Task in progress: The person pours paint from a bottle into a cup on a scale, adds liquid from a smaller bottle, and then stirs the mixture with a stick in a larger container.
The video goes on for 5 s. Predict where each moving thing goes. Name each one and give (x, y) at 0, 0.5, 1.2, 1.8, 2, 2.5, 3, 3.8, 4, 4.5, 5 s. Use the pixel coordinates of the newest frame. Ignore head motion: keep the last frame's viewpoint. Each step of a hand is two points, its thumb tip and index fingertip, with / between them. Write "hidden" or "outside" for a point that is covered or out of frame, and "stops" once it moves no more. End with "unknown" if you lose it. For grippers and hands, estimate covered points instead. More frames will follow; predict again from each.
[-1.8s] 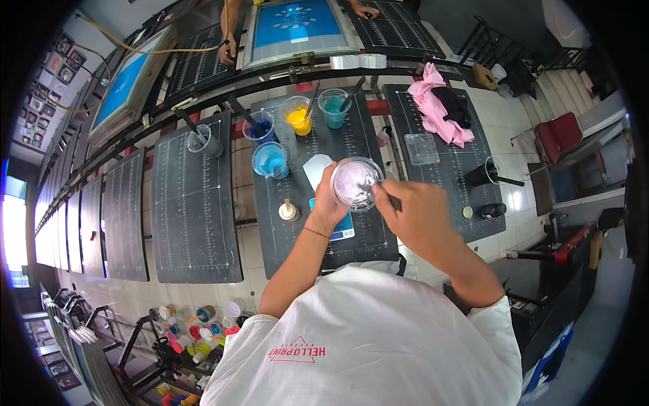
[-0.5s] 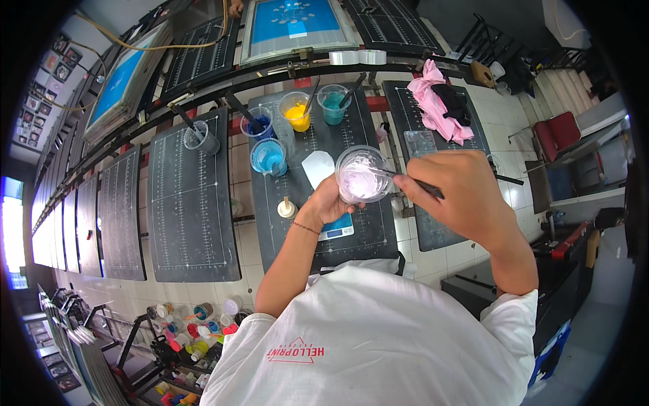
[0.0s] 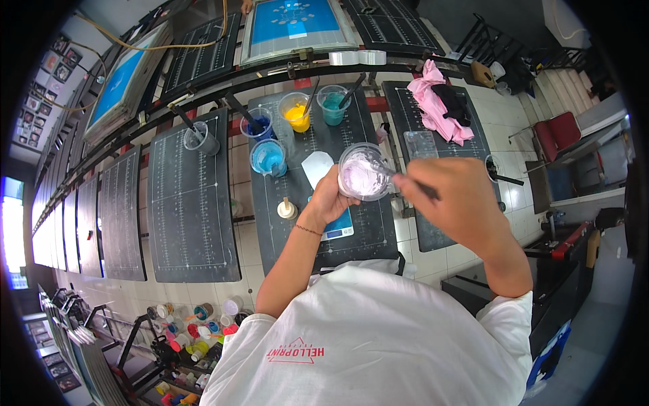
clear plastic cup of pale pink paint: (364, 173) (364, 175) (365, 186) (366, 186) (362, 178) (358, 172) (353, 176) (343, 174) (346, 177) (351, 180) (353, 183)
dark stirring stick: (400, 180) (407, 183) (403, 201) (393, 201) (395, 181) (397, 184) (388, 195) (388, 180) (386, 184) (390, 186) (379, 198)
left hand: (345, 160)/(368, 164) (343, 160)/(367, 163) (352, 169)/(373, 172) (352, 166)/(374, 169) (337, 158)/(361, 157) (317, 153)/(341, 147) (313, 156)/(337, 150) (313, 156)/(335, 150) (316, 158)/(339, 153) (326, 161)/(347, 157) (332, 162)/(355, 162)
right hand: (394, 193)/(414, 196) (403, 198)/(428, 194) (401, 225)/(424, 213) (394, 216)/(411, 205) (394, 193)/(411, 194) (391, 193)/(408, 204) (386, 198)/(405, 210) (384, 190)/(396, 199) (386, 187)/(397, 198) (383, 188)/(393, 198) (370, 196)/(386, 198)

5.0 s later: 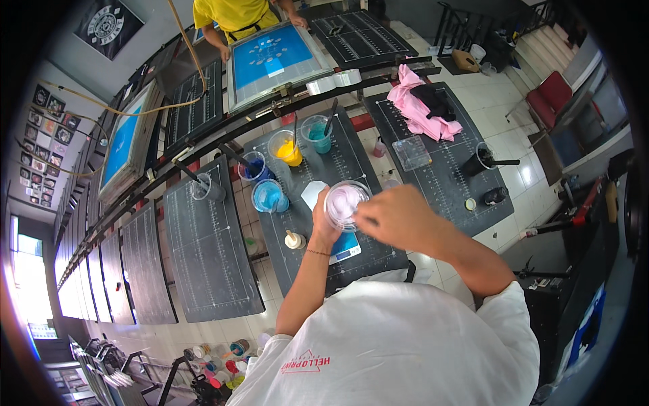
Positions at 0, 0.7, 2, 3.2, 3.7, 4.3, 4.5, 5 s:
dark stirring stick: (362, 216) (360, 215) (364, 194) (361, 214) (364, 221) (364, 215) (364, 207) (360, 216)
right hand: (353, 217)/(369, 215) (353, 207)/(368, 208) (360, 194)/(375, 202) (361, 223)/(375, 220) (359, 214)/(376, 217) (362, 206)/(379, 212) (363, 205)/(378, 211) (357, 207)/(374, 213)

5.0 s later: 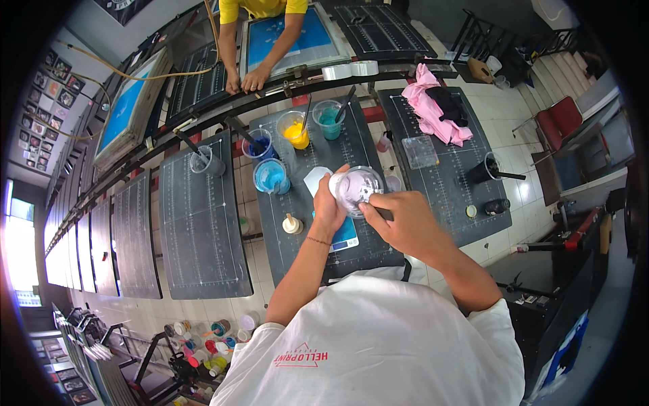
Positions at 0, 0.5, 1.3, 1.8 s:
clear plastic cup of pale pink paint: (357, 191) (351, 191) (390, 200) (449, 200)
dark stirring stick: (370, 207) (373, 196) (431, 194) (475, 185)
left hand: (325, 174)/(347, 166) (325, 175)/(347, 168) (374, 182)/(392, 187) (441, 221)/(449, 202)
right hand: (369, 197)/(384, 206) (374, 192)/(386, 200) (436, 184)/(435, 196) (481, 171)/(483, 192)

